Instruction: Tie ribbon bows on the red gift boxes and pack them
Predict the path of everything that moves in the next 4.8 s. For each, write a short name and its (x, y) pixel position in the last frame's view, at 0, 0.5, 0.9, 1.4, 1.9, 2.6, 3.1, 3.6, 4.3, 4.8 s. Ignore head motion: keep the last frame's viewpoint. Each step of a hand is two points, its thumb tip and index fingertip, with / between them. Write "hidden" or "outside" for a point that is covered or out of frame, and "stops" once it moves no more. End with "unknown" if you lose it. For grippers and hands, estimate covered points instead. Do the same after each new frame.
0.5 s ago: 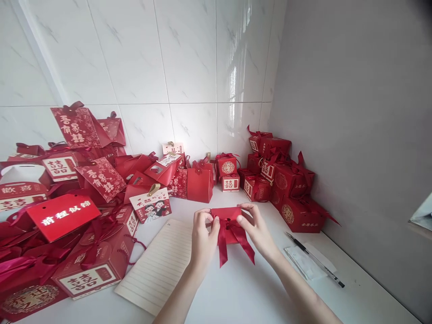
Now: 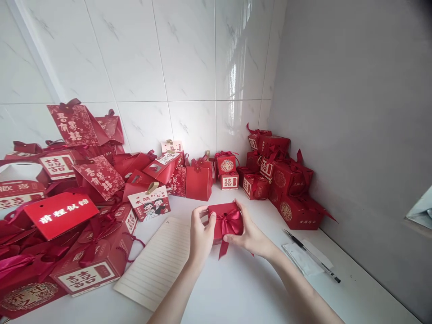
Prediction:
red gift box with ribbon bow: (225, 223) (222, 224) (222, 225) (222, 225) (210, 219) (211, 219) (213, 218) (214, 219) (215, 220) (219, 222)
left hand: (212, 212)/(208, 208) (222, 218)/(206, 204) (223, 218)/(209, 205) (223, 220)/(208, 207) (212, 216)/(196, 207) (211, 214)/(196, 206) (213, 215)/(198, 206) (213, 215)/(199, 207) (215, 216)/(203, 206) (219, 219)/(207, 207)
right hand: (225, 237)/(234, 201) (222, 244)/(230, 201) (221, 240)/(231, 201) (221, 242)/(231, 201) (220, 230)/(226, 220) (214, 244)/(224, 252) (211, 256)/(221, 265) (210, 262)/(220, 273) (232, 235)/(248, 240) (237, 210)/(238, 217)

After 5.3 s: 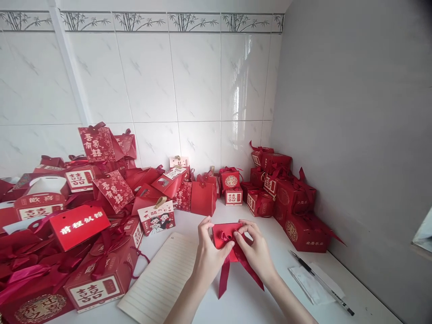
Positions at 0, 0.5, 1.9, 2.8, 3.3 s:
left hand: (227, 239)/(215, 228) (218, 233)/(219, 240) (215, 231)/(216, 236) (215, 235)/(217, 233) (215, 232)/(216, 236)

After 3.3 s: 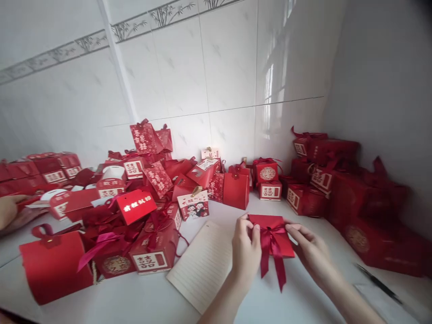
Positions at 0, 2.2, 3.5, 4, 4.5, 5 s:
red gift box with ribbon bow: (271, 237) (272, 239) hidden (280, 244) (297, 319) outside
left hand: (253, 224)/(254, 229) (273, 236)/(253, 216) unknown
right hand: (285, 223)/(283, 231) (260, 267)/(265, 288) unknown

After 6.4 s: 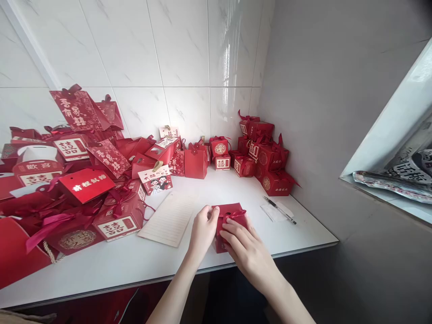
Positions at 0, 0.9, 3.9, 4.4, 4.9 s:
red gift box with ribbon bow: (230, 227) (233, 228) hidden (229, 310) (234, 257)
left hand: (218, 207)/(212, 221) (230, 213)/(217, 218) unknown
right hand: (228, 244)/(220, 235) (249, 259)/(245, 256) unknown

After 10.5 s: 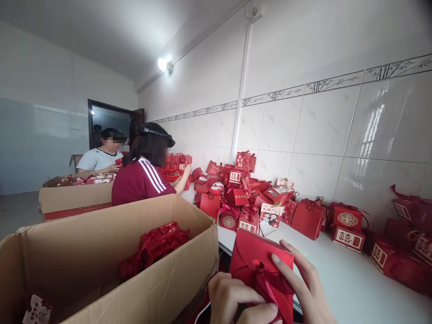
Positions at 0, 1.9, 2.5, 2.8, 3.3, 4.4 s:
red gift box with ribbon bow: (262, 274) (301, 268) (297, 205) (285, 201) hidden (198, 208)
right hand: (273, 293)/(268, 258) (317, 288)/(329, 246) (312, 198)/(286, 201) (296, 196)/(275, 195) unknown

